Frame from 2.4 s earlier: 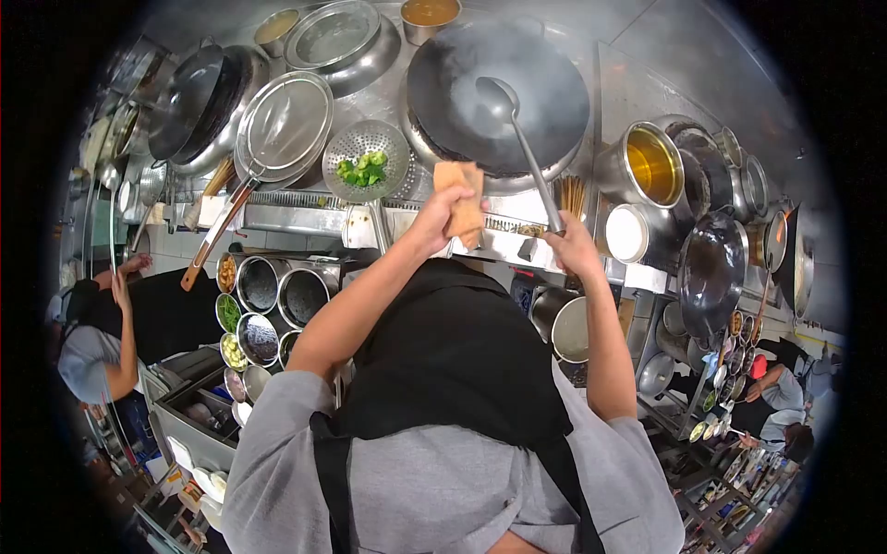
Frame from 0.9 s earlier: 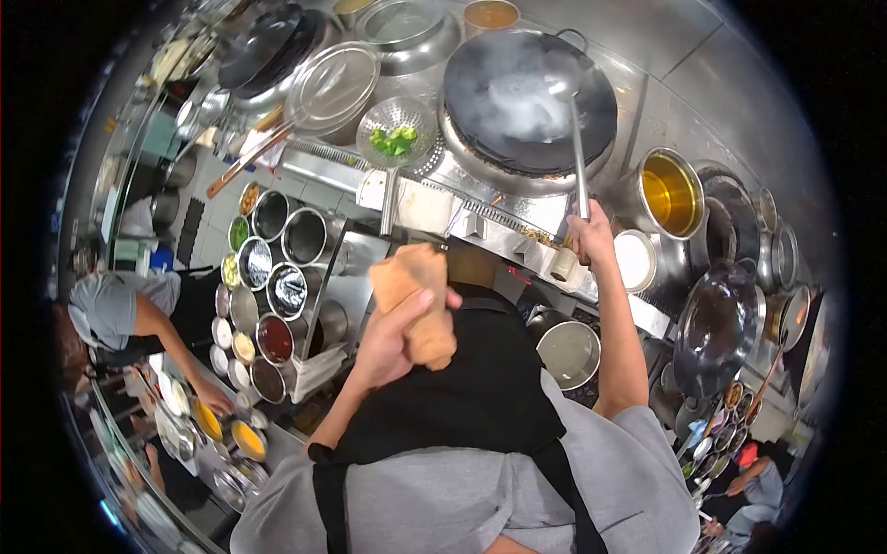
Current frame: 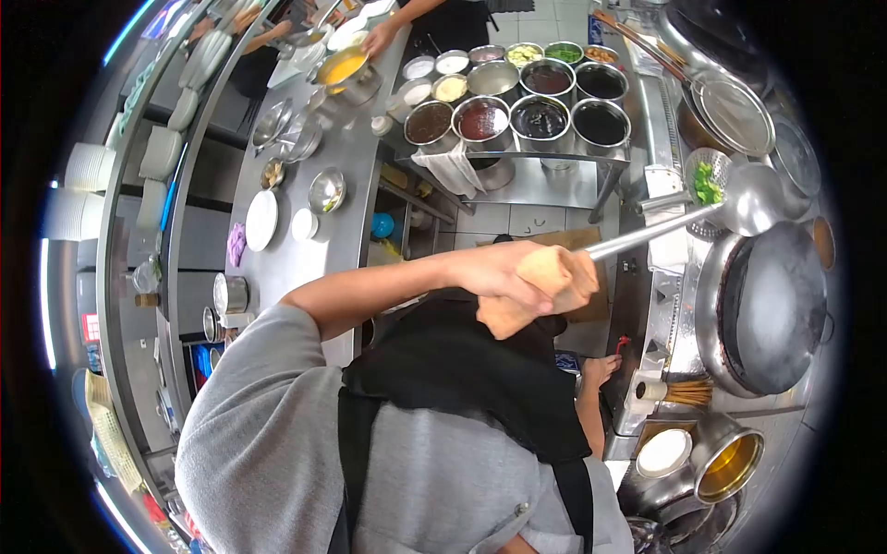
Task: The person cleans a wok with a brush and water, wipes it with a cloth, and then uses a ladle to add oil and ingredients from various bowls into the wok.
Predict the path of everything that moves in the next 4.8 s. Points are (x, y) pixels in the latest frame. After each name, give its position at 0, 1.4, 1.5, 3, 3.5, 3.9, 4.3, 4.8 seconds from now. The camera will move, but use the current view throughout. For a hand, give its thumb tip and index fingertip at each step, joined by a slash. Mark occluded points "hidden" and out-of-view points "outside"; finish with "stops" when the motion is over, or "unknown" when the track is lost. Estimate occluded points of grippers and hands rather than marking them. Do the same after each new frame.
long steel ladle: (665, 226) (353, 169) (347, 163) (372, 130) (366, 122) (362, 129) stops
orange cloth: (538, 288) (280, 237) (275, 230) (305, 191) stops
small metal seasoning spoon: hidden (434, 48) (431, 49) (466, 71) (426, 50) (419, 57) stops
left hand: (546, 320)/(573, 288) (276, 237)/(302, 235) (270, 230)/(297, 229) (295, 180)/(319, 193) stops
right hand: (595, 358)/(622, 354) (431, 54)/(441, 45) (428, 49)/(438, 44) (469, 67)/(467, 70) (441, 43)/(438, 47) (428, 48)/(427, 52) (434, 50)/(433, 52) (436, 40)/(433, 44)

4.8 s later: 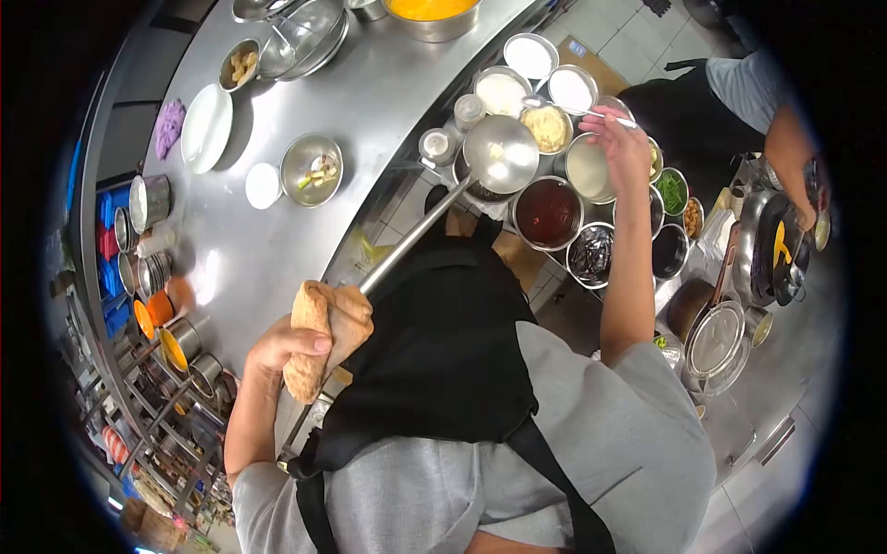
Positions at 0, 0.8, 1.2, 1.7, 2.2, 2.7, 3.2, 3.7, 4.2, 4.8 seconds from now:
long steel ladle: (427, 223) (425, 228) (425, 220) (530, 267) (616, 485) (597, 480) (595, 472) (612, 474) (595, 471) (617, 483)
orange cloth: (326, 335) (324, 340) (323, 333) (366, 278) (579, 468) (595, 471) (606, 458) (607, 457) (636, 476) (658, 476)
small metal seasoning spoon: (565, 108) (526, 94) (553, 112) hidden hidden hidden hidden hidden hidden hidden
large black wok: hidden hidden hidden (625, 442) (625, 442) (624, 453) (628, 451) (635, 448) (656, 467) (666, 505)
left hand: (323, 343)/(340, 312) (320, 353)/(341, 318) (320, 344)/(338, 310) (369, 301)/(395, 264) (590, 479)/(582, 474) (587, 470)/(605, 468) (599, 457)/(611, 456) (601, 454)/(611, 457) (622, 487)/(637, 477) (655, 486)/(659, 470)
right hand: (607, 113)/(595, 105) (555, 96)/(544, 93) (593, 112)/(579, 109) (623, 286)/(609, 275) (592, 477)/(591, 470) (571, 478)/(573, 480) (573, 472)/(571, 468) (584, 477)/(582, 478) (568, 482)/(570, 481) (592, 496)/(597, 491)

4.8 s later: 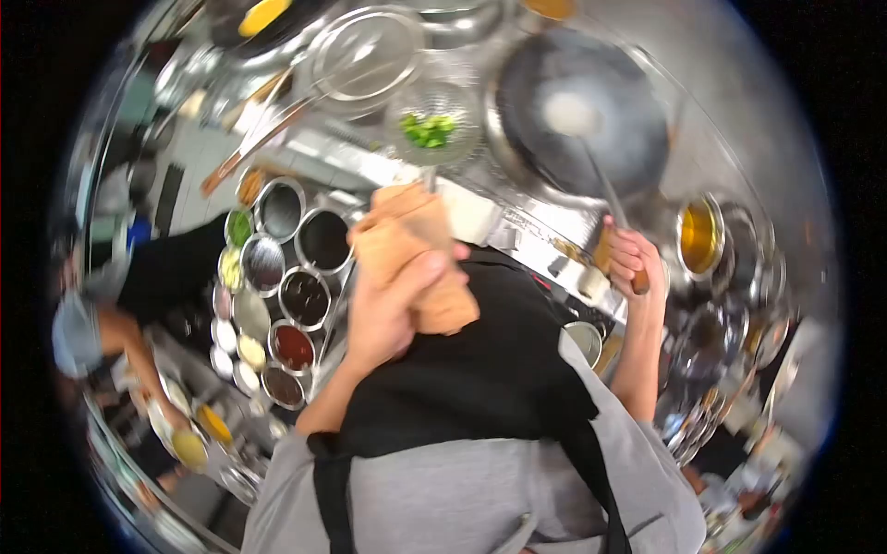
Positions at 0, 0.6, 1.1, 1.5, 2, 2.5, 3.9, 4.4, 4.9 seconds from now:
long steel ladle: (601, 177) (621, 183) (592, 175) (623, 167) (600, 190) (612, 194) (622, 183) (636, 187) (599, 188)
orange cloth: (413, 258) (569, 188) (558, 181) (558, 177) (552, 180) (512, 354) (547, 181) (505, 218) (532, 211)
large black wok: (579, 115) (594, 115) (590, 116) (562, 107) (560, 149) (573, 284) (588, 117) stops
left hand: (438, 258)/(437, 220) (563, 202)/(562, 179) (553, 198)/(552, 177) (550, 200)/(561, 171) (553, 199)/(550, 173) (538, 367)/(528, 326) (559, 171)/(557, 173) (519, 208)/(523, 214) (549, 199)/(556, 208)
right hand: (625, 229)/(614, 221) (618, 251)/(622, 239) (606, 232)/(604, 224) (604, 223)/(613, 209) (620, 256)/(619, 244) (623, 257)/(627, 240) (598, 240)/(600, 231) (604, 247)/(608, 242) (587, 253)/(583, 245)

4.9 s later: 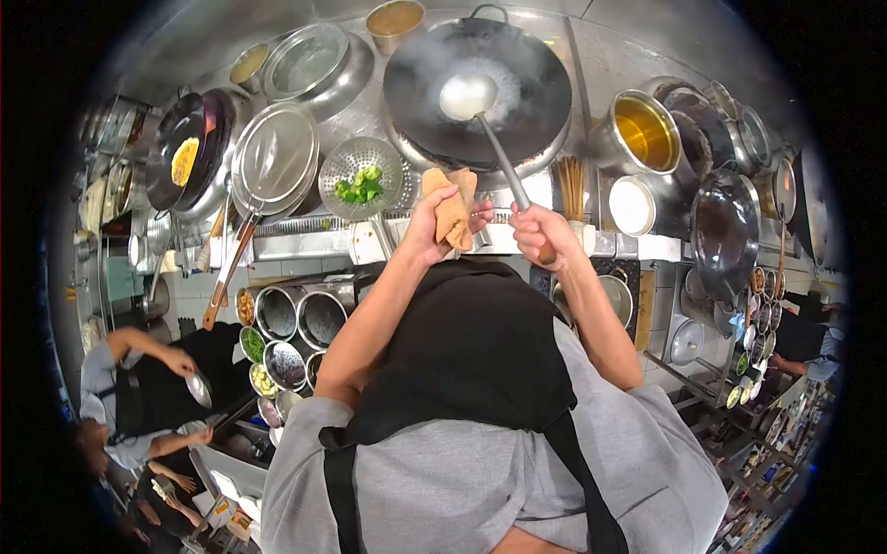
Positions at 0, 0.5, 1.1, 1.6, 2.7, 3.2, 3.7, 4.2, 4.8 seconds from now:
long steel ladle: (496, 150) (525, 151) (452, 139) (459, 160) (491, 128) (420, 45) (314, 20) (396, 42) (377, 19)
orange cloth: (450, 206) (460, 203) (440, 183) (440, 219) (497, 176) (356, 251) (265, 324) (321, 250) (313, 250)
left hand: (455, 187)/(474, 190) (463, 181)/(483, 186) (449, 178)/(452, 188) (453, 219)/(455, 211) (507, 173)/(515, 176) (355, 242)/(379, 229) (248, 321)/(265, 288) (323, 238)/(333, 227) (316, 239)/(327, 229)
right hand: (522, 212)/(514, 208) (516, 199)/(521, 208) (516, 272)/(511, 272) (508, 123)/(497, 118) (513, 229)/(501, 229) (447, 111)/(452, 110) (327, 30)/(332, 30) (448, 75)/(441, 72) (407, 57)/(409, 58)

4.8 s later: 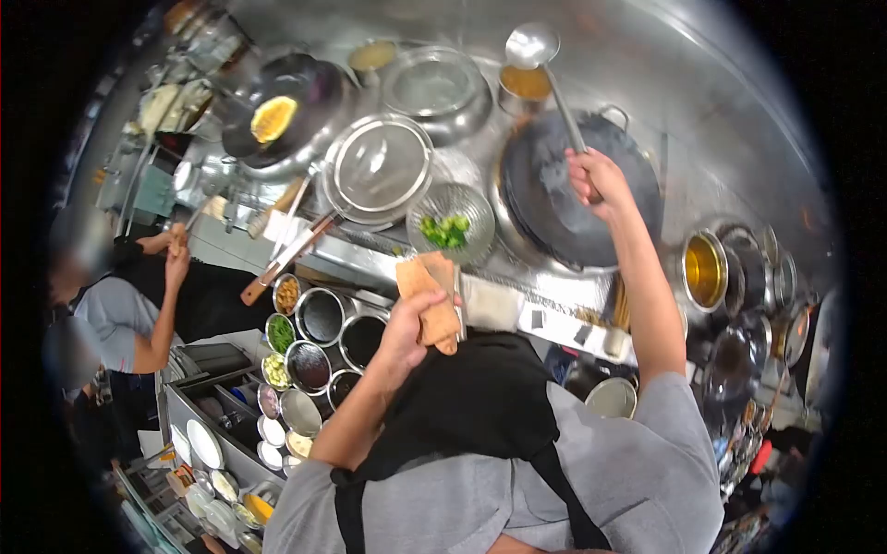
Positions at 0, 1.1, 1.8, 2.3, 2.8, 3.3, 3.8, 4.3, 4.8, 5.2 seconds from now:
long steel ladle: (561, 105) (516, 68) (635, 231) (607, 247) (615, 252) (632, 243) (589, 246) (582, 254) (582, 258) (603, 253)
orange cloth: (430, 298) (389, 326) (541, 284) (560, 263) (526, 309) (535, 304) (581, 271) (553, 291) (546, 302) (567, 280)
left hand: (441, 290)/(447, 281) (396, 317)/(403, 302) (540, 253)/(550, 266) (568, 250)/(571, 256) (537, 302)/(537, 302) (546, 297)/(551, 298) (592, 275)/(588, 280) (565, 300)/(558, 292) (555, 310)/(549, 303) (580, 280)/(577, 287)
right hand: (573, 157)/(573, 157) (542, 98)/(540, 96) (630, 293)/(631, 288) (599, 301)/(597, 298) (603, 309)/(600, 305) (623, 307)/(627, 302) (576, 374)/(566, 371) (615, 239)/(614, 227) (685, 328)/(688, 287) (716, 473)/(739, 500)

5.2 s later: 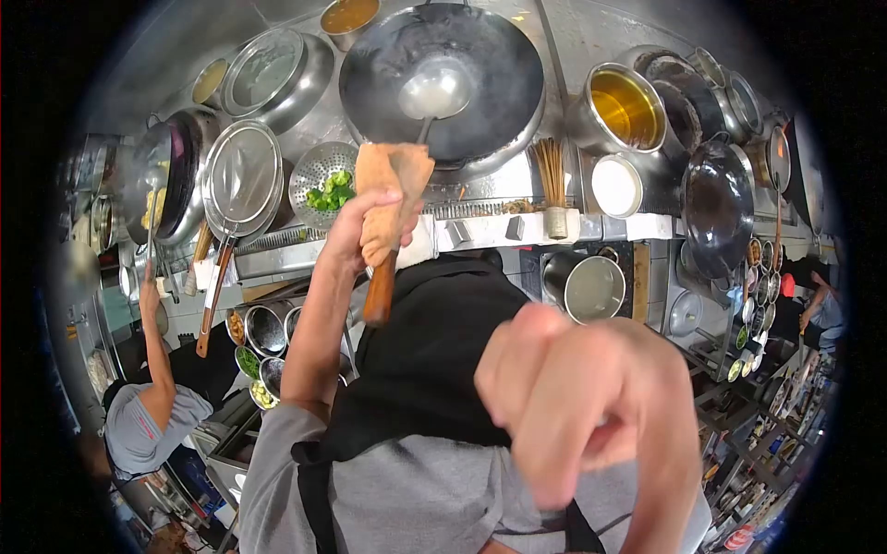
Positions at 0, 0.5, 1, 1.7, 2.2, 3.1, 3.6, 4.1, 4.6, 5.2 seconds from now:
long steel ladle: (420, 141) (471, 137) (313, 32) (261, 39) (417, 86) (308, 47) (288, 44) (599, 247) (653, 259) (646, 257)
orange cloth: (389, 194) (441, 172) (336, 268) (259, 345) (376, 226) (369, 231) (316, 284) (482, 260) (583, 208) (591, 203)
left hand: (396, 188)/(415, 194) (447, 170)/(464, 161) (338, 265)/(347, 243) (257, 346)/(270, 308) (361, 197)/(383, 198) (369, 218)/(389, 214) (321, 283)/(325, 260) (497, 253)/(498, 255) (597, 206)/(589, 206) (602, 201)/(592, 200)
right hand: (572, 495)/(645, 549) (494, 222)/(489, 204) (329, 64)/(345, 65) (280, 50)/(292, 46) (462, 143)/(459, 140) (326, 73)/(342, 71) (310, 62)/(312, 61) (616, 347)/(609, 333) (637, 338)/(642, 329) (633, 334)/(636, 324)

